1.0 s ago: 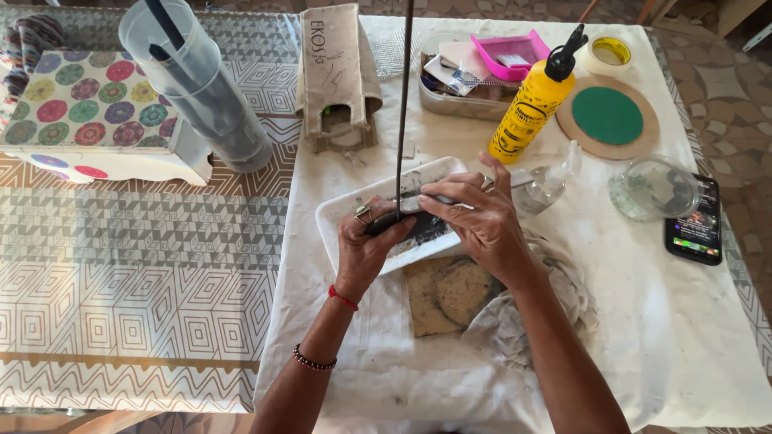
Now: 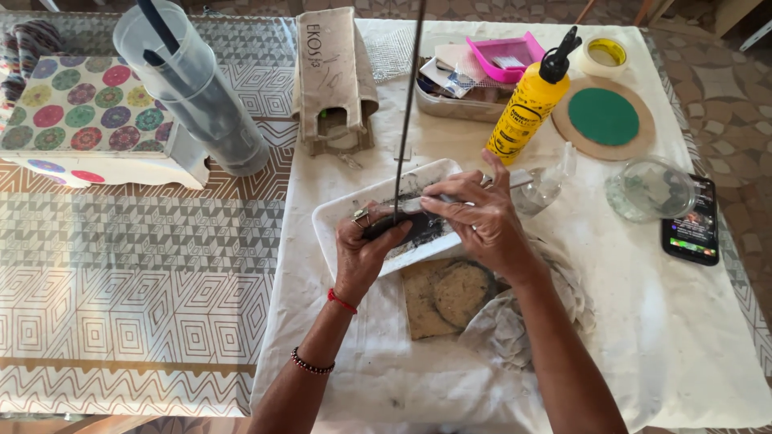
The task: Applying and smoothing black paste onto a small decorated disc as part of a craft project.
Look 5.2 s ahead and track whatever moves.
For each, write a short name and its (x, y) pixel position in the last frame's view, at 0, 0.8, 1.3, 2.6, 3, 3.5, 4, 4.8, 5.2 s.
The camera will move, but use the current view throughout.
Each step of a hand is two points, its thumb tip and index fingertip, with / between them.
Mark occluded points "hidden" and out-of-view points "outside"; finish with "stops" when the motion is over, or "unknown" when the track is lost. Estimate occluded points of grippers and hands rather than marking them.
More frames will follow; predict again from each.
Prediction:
black disc with a long thin stick: (392, 225) (396, 227) (396, 228) (396, 229) (396, 228) (394, 226) (391, 227) (387, 223) (375, 218)
grey nail file: (464, 192) (460, 193) (459, 193) (457, 195) (461, 191) (453, 195) (446, 206) (454, 206) (463, 212)
left hand: (415, 225)/(410, 217) (417, 229)/(412, 220) (416, 230)/(411, 221) (418, 231)/(412, 218) (419, 231)/(413, 219) (418, 228)/(410, 217) (406, 224)/(398, 215) (401, 216)/(392, 210) (376, 207)/(368, 203)
right hand: (436, 208)/(420, 209) (432, 210)/(416, 215) (431, 211)/(417, 213) (428, 214)/(414, 216) (434, 213)/(420, 215) (428, 214)/(415, 213) (435, 215)/(420, 210) (441, 212)/(428, 203) (442, 213)/(432, 197)

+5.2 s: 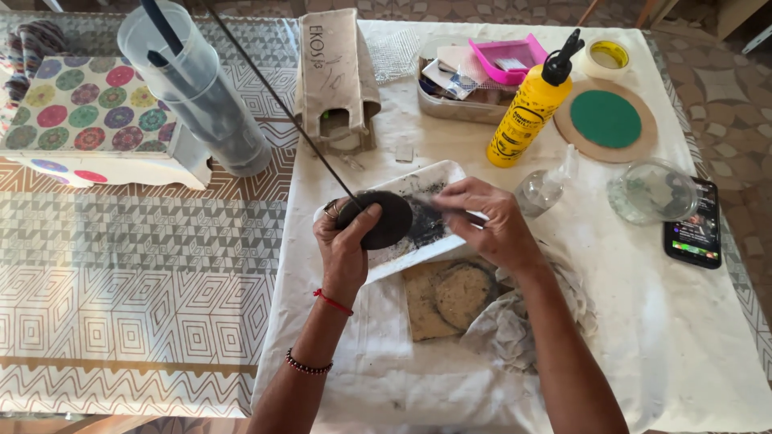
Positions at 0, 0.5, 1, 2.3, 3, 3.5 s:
black disc with a long thin stick: (376, 219) (392, 221) (407, 192) (355, 201) (362, 209) (366, 214)
grey nail file: (464, 213) (454, 222) (467, 220) (437, 230) (395, 210) (429, 219)
left hand: (376, 208)/(369, 204) (404, 212)/(391, 180) (385, 207)/(379, 187) (360, 201)/(349, 192) (376, 213)/(360, 181) (380, 218)/(371, 186)
right hand: (443, 214)/(433, 199) (416, 215)/(417, 206) (434, 194)/(441, 186) (402, 209)/(396, 212) (379, 211)/(372, 187) (389, 219)/(376, 192)

